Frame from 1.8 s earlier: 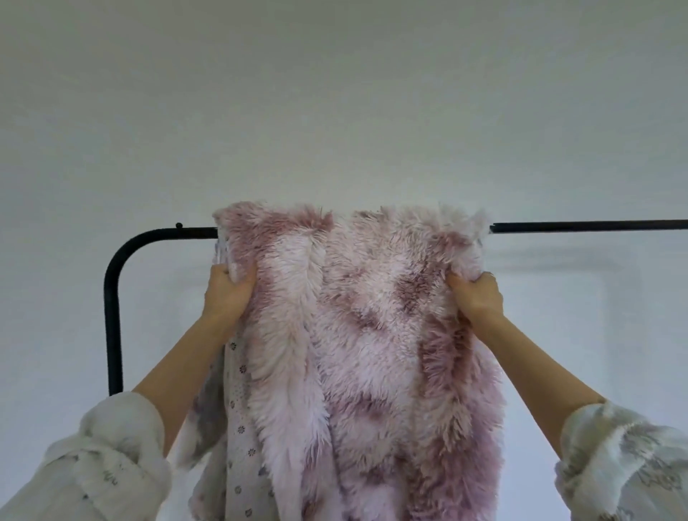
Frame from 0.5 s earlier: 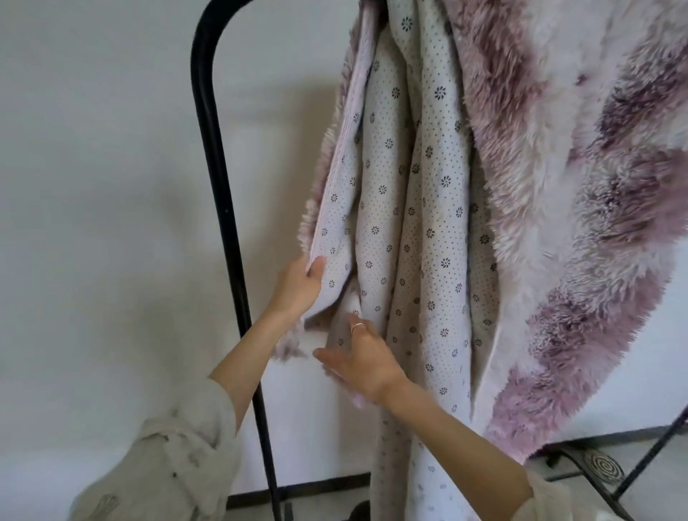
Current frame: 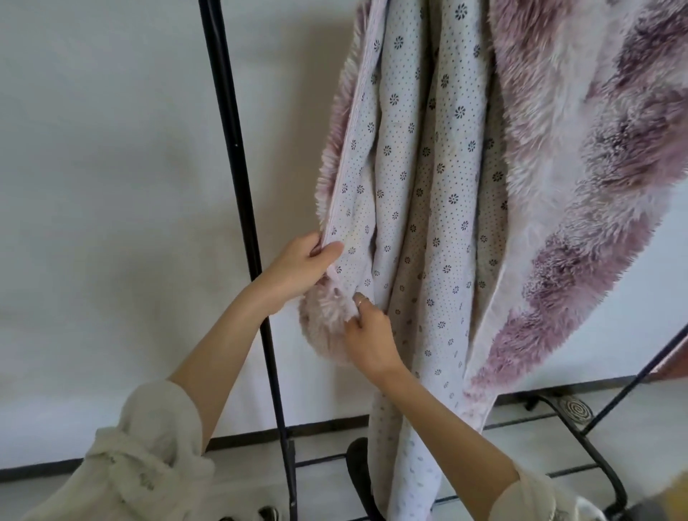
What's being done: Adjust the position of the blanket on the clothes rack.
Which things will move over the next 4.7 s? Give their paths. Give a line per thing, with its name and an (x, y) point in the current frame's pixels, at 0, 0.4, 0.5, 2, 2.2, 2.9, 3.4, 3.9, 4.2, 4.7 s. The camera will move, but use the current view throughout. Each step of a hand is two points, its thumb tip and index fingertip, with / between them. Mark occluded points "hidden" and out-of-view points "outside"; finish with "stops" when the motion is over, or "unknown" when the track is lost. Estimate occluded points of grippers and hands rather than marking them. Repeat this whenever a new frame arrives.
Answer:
pink and white fluffy blanket: (478, 193) (471, 198) (461, 210) (399, 264) (397, 277) (401, 296) (414, 262) (435, 235) (435, 235) (524, 218)
left hand: (342, 240)/(344, 253) (347, 296)/(361, 316) (346, 283)/(366, 309) (281, 396)/(290, 402) (285, 411)/(291, 419) (276, 441)/(284, 441) (265, 409)/(289, 384) (304, 365)/(314, 370) (334, 326)/(350, 335) (485, 131)/(459, 113)
right hand: (358, 319)/(348, 319) (416, 351)/(411, 349) (403, 344)/(408, 367) (323, 379)/(327, 401) (327, 388)/(326, 407) (317, 429)/(317, 449) (314, 407)/(331, 407) (359, 400)/(362, 407) (411, 359)/(412, 376) (628, 226)/(643, 220)

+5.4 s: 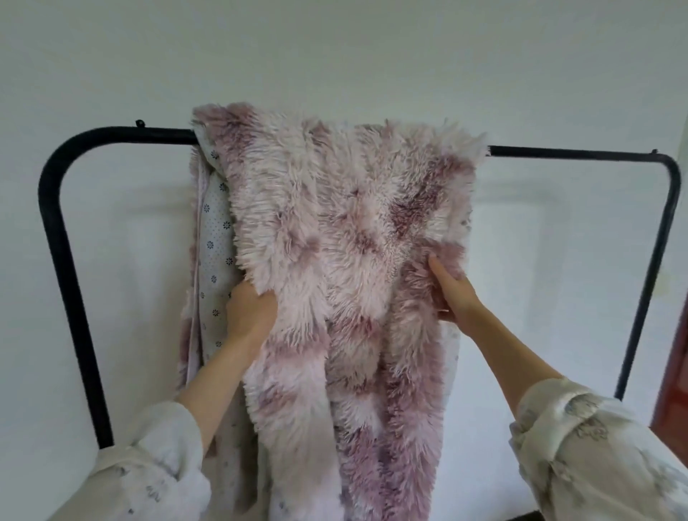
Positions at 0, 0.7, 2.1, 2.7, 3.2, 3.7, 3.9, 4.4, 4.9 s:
pink and white fluffy blanket: (333, 322) (350, 327) (363, 251) (377, 246) (393, 260) (368, 273) (366, 277) (373, 292) (369, 282)
left hand: (265, 292)/(277, 285) (317, 314)/(277, 300) (244, 54)/(213, 73) (248, 76)/(209, 83) (247, 98)/(255, 117) (250, 126)/(216, 137) (249, 134)/(197, 138) (252, 156)/(256, 172) (175, 89)/(157, 108)
right hand: (427, 253)/(440, 282) (449, 265)/(430, 270) (472, 105)/(468, 121) (514, 115)/(514, 124) (546, 141)/(547, 145) (557, 155)/(549, 183) (552, 181)/(545, 197) (488, 180)/(502, 160) (271, 153)/(276, 123)

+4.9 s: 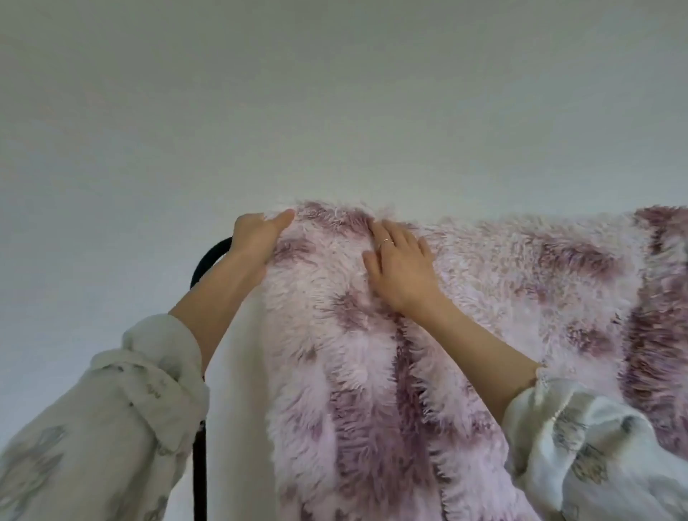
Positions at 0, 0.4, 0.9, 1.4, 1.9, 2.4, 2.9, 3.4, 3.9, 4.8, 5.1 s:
pink and white fluffy blanket: (462, 371) (411, 367) (406, 382) (425, 401) (425, 401) (447, 345) (461, 335) (479, 333) (491, 329) (444, 366) (416, 391)
left hand: (295, 205)/(278, 216) (194, 227)/(184, 238) (184, 257)/(172, 256) (292, 269)/(304, 260) (629, 261)/(622, 269) (642, 226)/(632, 223) (659, 232)/(644, 218) outside/(669, 216) outside outside (637, 410)/(623, 392)
right hand: (368, 250)/(372, 222) (354, 245)/(364, 219) (345, 260)/(358, 226) (423, 284)/(426, 266) outside outside outside outside outside outside outside

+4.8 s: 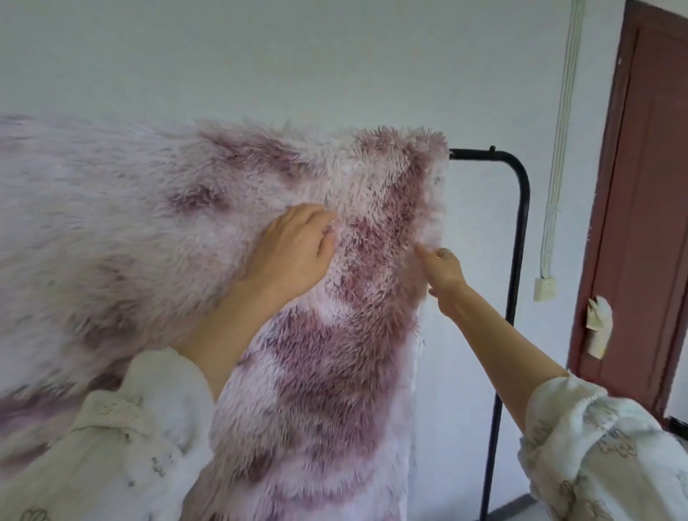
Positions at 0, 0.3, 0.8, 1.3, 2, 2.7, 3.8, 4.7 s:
pink and white fluffy blanket: (215, 317) (186, 348) (207, 357) (207, 357) outside outside outside outside
left hand: (328, 231)/(333, 210) (255, 354)/(261, 334) outside outside outside outside outside outside
right hand: (414, 244)/(415, 256) (380, 339)/(383, 340) outside outside outside outside outside outside

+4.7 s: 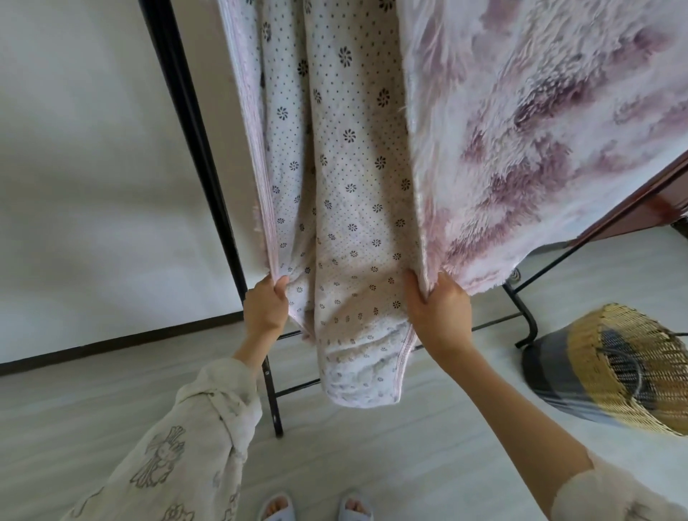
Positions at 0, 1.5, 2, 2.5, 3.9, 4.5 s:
pink and white fluffy blanket: (430, 150) (382, 256) (373, 269) (374, 279) (354, 285) (330, 286)
left hand: (283, 271)/(280, 288) (303, 347)/(300, 347) (316, 382)/(309, 392) (300, 365)/(306, 358) (274, 374)/(282, 372) (250, 401)/(252, 393)
right hand: (406, 270)/(421, 297) (414, 352)/(423, 358) (342, 387)/(339, 386) (335, 395)/(331, 398) (383, 361)/(381, 364) (413, 375)/(413, 371)

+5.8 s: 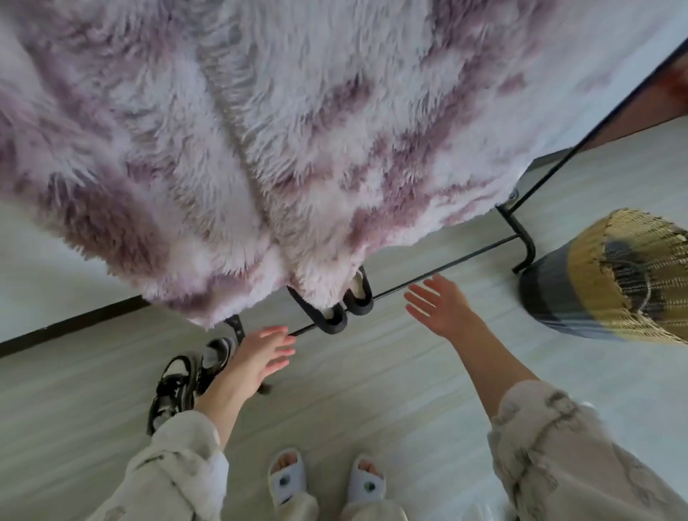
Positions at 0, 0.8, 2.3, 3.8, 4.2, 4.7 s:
pink and white fluffy blanket: (301, 129) (301, 129) hidden outside outside outside
left hand: (285, 336)/(289, 331) (585, 156)/(603, 152) outside outside outside (610, 81)/(589, 49)
right hand: (429, 276)/(420, 284) (656, 150)/(634, 158) outside outside outside (618, 87)/(592, 99)

